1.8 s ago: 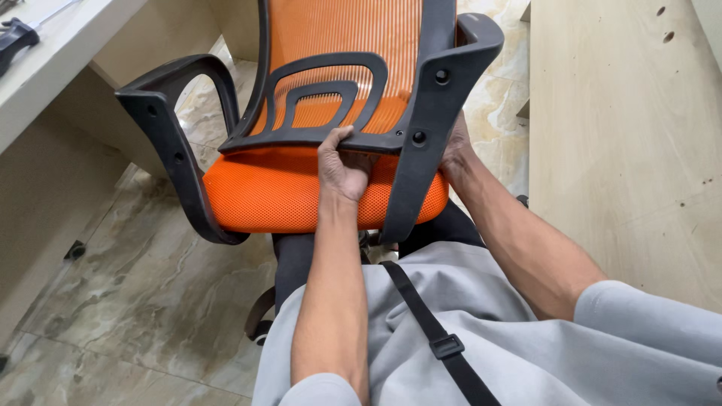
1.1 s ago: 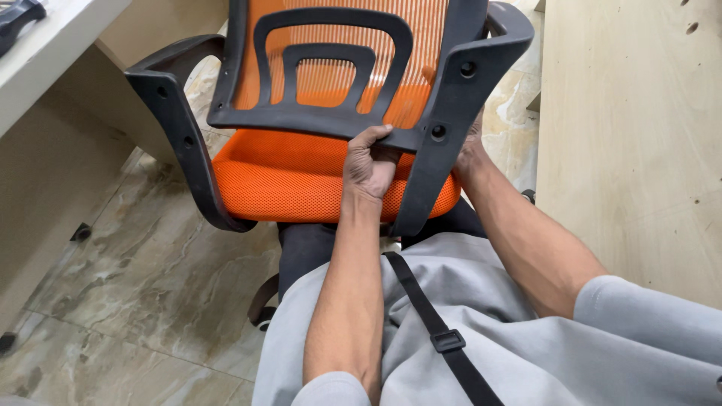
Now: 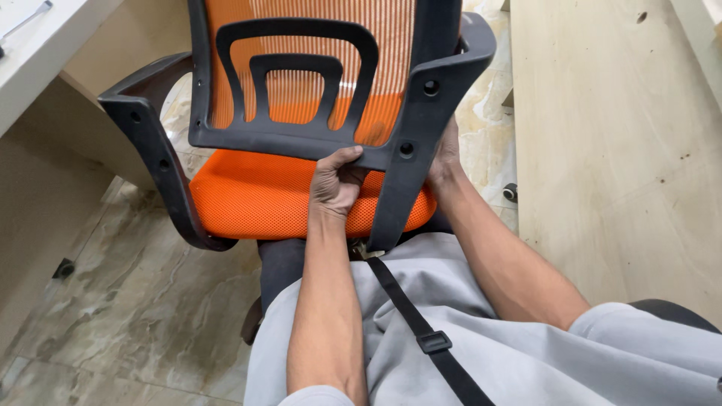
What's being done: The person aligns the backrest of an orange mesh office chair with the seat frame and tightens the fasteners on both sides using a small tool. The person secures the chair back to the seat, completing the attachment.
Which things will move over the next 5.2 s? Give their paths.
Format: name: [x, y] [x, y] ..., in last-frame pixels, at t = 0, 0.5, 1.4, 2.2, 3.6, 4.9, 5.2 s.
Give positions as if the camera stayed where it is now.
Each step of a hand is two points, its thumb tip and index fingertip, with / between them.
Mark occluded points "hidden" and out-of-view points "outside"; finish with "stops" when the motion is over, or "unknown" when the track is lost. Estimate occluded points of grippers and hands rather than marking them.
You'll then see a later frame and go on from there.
orange mesh chair backrest: [307, 39] [309, 34] [305, 40] [303, 48] [290, 61] [283, 54] [287, 55]
black bolt: hidden [490, 113] [413, 133] [411, 140] [409, 159] stops
right hand: [432, 103]/[424, 108] [474, 102]/[467, 106] [416, 136]/[423, 122] [406, 150]/[413, 142] outside [466, 2]/[471, 4] outside/[485, 9]

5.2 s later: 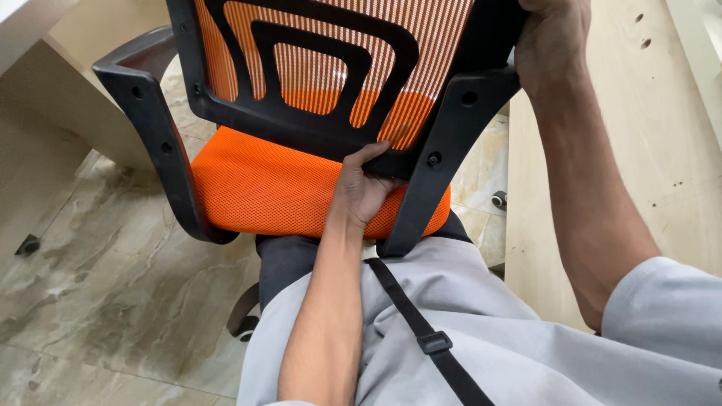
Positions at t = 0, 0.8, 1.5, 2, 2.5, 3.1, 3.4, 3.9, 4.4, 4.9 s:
orange mesh chair backrest: [329, 34] [332, 27] [341, 20] [343, 19] [324, 33] [338, 40] [343, 37] [347, 16] [367, 9] [371, 14]
left hand: [384, 143]/[395, 141] [403, 131]/[413, 120] [402, 143]/[406, 135] [404, 143]/[407, 135] [407, 140]/[408, 125] [419, 140]/[415, 128] [414, 140]/[412, 131] [410, 127]/[372, 116] [455, 153]/[371, 142] [449, 159]/[402, 140]

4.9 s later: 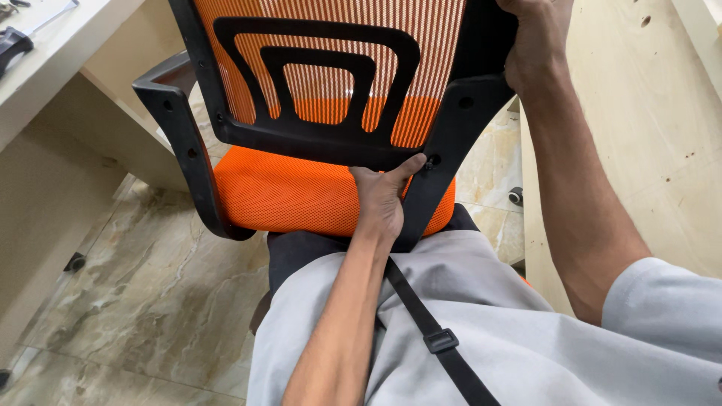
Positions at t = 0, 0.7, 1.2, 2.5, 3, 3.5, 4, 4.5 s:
orange mesh chair backrest: [329, 36] [324, 26] [317, 40] [321, 47] [316, 49] stops
left hand: [424, 166]/[379, 151] [429, 175]/[394, 148] [423, 174]/[387, 161] [423, 176]/[390, 156] [419, 176]/[383, 154] [419, 176]/[386, 162] [420, 175]/[382, 158] [416, 173]/[378, 157]
right hand: [501, 11]/[508, 13] outside/[517, 2] outside/[492, 5] outside/[506, 19] [458, 21]/[471, 14] [468, 17]/[473, 14] [477, 11]/[486, 14] [444, 33]/[455, 27]

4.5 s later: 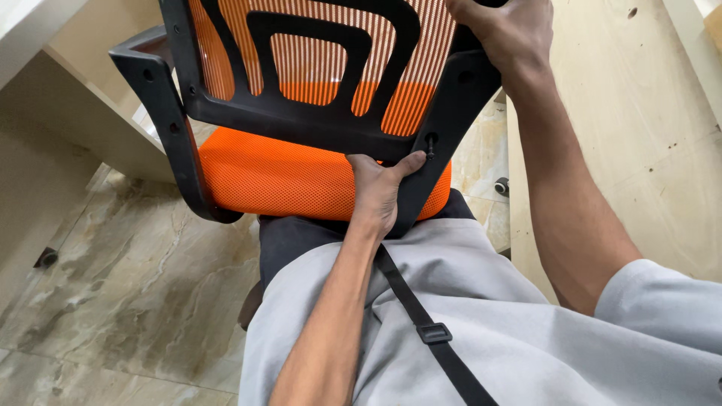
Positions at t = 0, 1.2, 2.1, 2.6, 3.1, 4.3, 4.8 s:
orange mesh chair backrest: [320, 23] [280, 37] [212, 35] [155, 39] [123, 48] [127, 66] [111, 61]
orange chair seat with armrests: [320, 159] [304, 173] [270, 185] [242, 201] [225, 213] [215, 209] [206, 211]
black bolt: [431, 147] [431, 147] [431, 147] [431, 147] [431, 147] [431, 147] [304, 160]
left hand: [422, 156]/[383, 139] [404, 154]/[362, 142] [371, 154]/[322, 136] [347, 158]/[297, 148] [332, 155]/[279, 153] [324, 144]/[263, 158] [319, 146]/[265, 168]
right hand: [459, 10]/[471, 4] outside/[444, 3] outside outside outside outside [333, 152]/[326, 128]

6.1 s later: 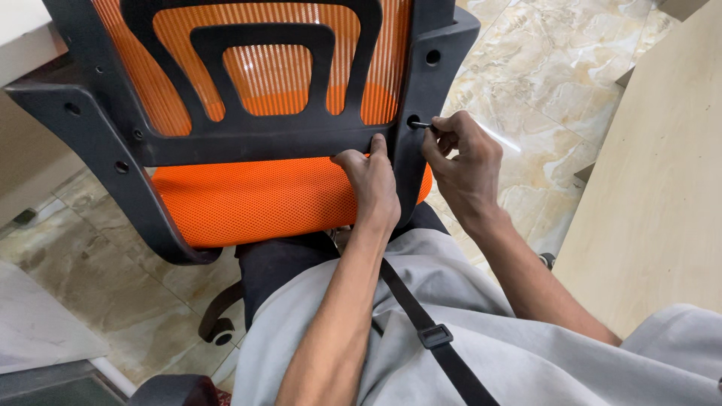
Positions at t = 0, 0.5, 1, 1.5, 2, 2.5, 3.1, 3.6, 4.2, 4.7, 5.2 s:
orange mesh chair backrest: [259, 29] [260, 28] [262, 27] [255, 19] [252, 5] stops
black bolt: [423, 124] [425, 118] [425, 119] [443, 125] [438, 131] [436, 130] [431, 129] [423, 131] stops
left hand: [381, 139]/[343, 157] [375, 137]/[355, 140] [375, 137]/[349, 138] [375, 138]/[354, 141] [375, 131]/[352, 135] [376, 136]/[334, 157] [378, 136]/[344, 153] [379, 139]/[345, 157] [376, 137]/[346, 147] [377, 136]/[347, 147] [376, 134]/[353, 137]
right hand: [428, 130]/[440, 128] [424, 124]/[436, 128] [426, 120]/[433, 120] [451, 119]/[458, 120] [440, 123]/[446, 123] [430, 127]/[441, 126] [423, 125]/[435, 125] [417, 117]/[432, 116] [404, 110]/[440, 137] [418, 118]/[424, 111] [417, 119]/[428, 109]

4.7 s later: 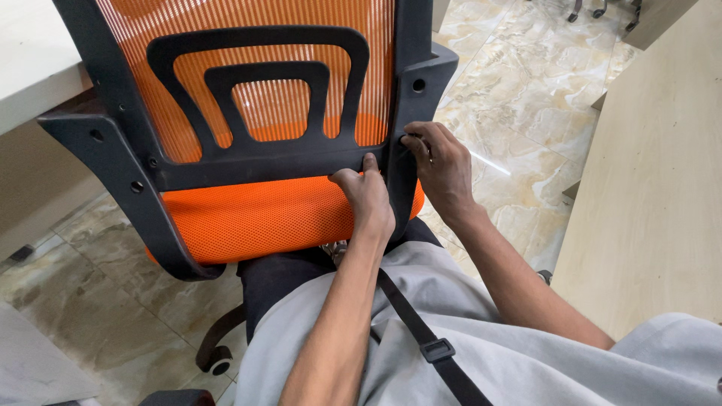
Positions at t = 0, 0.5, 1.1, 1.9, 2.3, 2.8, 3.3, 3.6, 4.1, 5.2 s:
left hand: [369, 156]/[342, 168] [368, 154]/[348, 159] [369, 156]/[349, 161] [370, 157]/[342, 169] [370, 156]/[340, 173] stops
right hand: [404, 137]/[409, 132] [403, 138]/[413, 130] [397, 135]/[424, 141] [397, 131]/[422, 148] [398, 138]/[409, 128] [395, 133]/[419, 141] [399, 148]/[411, 129] [402, 150]/[403, 130] [402, 135]/[409, 134] [398, 136]/[421, 144]

